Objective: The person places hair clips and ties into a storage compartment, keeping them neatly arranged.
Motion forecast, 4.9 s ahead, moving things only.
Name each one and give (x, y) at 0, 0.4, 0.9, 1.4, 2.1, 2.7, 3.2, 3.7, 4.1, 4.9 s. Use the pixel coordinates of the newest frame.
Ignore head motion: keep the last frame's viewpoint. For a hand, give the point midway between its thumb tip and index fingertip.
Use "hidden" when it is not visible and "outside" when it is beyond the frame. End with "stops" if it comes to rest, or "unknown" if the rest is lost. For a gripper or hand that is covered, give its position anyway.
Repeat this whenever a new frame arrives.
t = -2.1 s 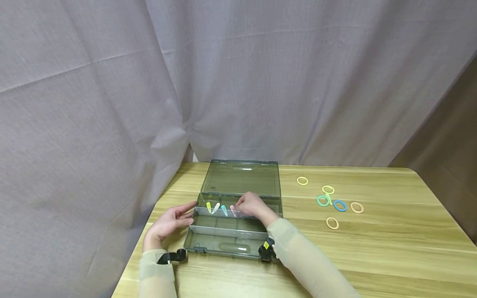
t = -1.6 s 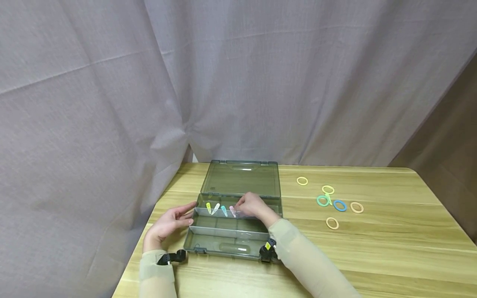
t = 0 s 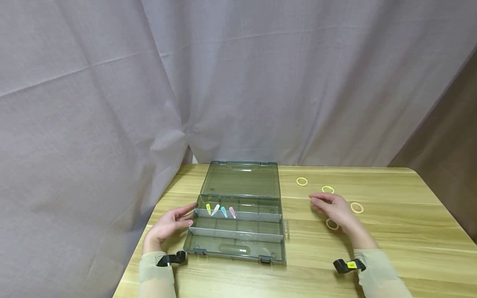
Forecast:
light green hair clip: hidden (328, 198) (327, 197) (328, 198) (326, 197) (324, 197) (325, 195) (327, 196) (327, 195) (280, 195)
right hand: (318, 197) (336, 194) (336, 196) (337, 198) (333, 198) (334, 199) (335, 199) (337, 201) (337, 199) (291, 199)

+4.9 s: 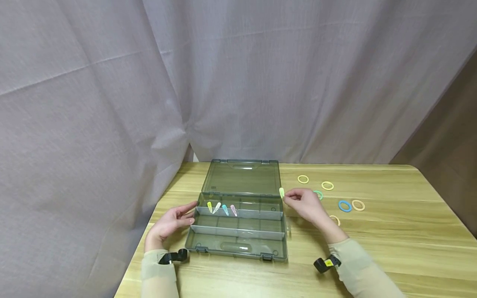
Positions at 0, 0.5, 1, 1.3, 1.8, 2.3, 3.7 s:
light green hair clip: (282, 193) (255, 198) (244, 202) (243, 204) (240, 206) (240, 208) (241, 210)
right hand: (292, 197) (265, 202) (255, 206) (253, 207) (252, 208) (252, 209) (257, 203)

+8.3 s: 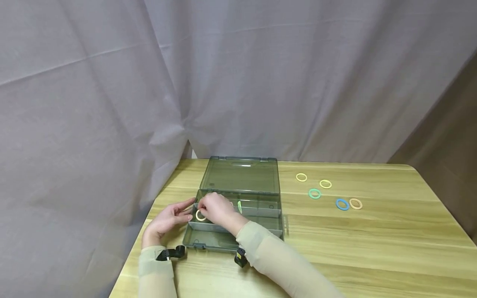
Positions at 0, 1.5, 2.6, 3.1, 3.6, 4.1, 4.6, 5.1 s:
peach hair tie: (356, 204) (356, 204) (356, 204) (355, 204) (357, 203) (356, 204) (328, 200) (271, 208)
right hand: (209, 208) (230, 200) (370, 196) (365, 200) (367, 200) (366, 200) (335, 196) (279, 202)

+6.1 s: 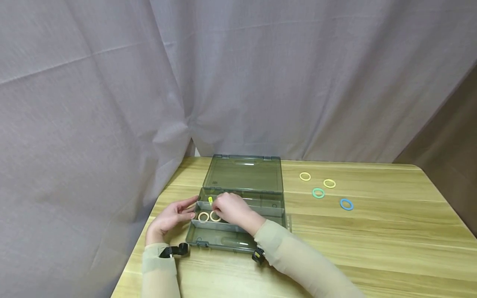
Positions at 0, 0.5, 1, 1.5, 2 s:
right hand: (223, 210) (223, 211) (223, 211) (226, 210) (249, 199)

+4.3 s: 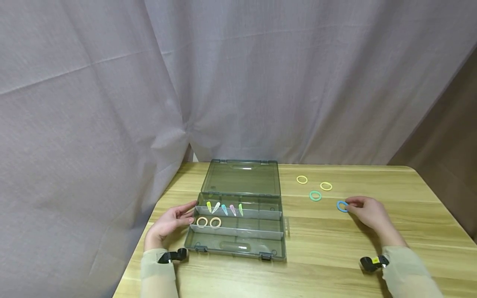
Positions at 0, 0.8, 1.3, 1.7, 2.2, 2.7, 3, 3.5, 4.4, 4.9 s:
blue hair tie: (343, 206) (335, 208) (300, 205) (279, 208) (268, 211) (264, 214) (263, 214) (259, 216) (252, 217) (246, 215)
right hand: (352, 203) (344, 203) (307, 199) (288, 202) (277, 206) (273, 209) (272, 208) (267, 210) (260, 211) (254, 208)

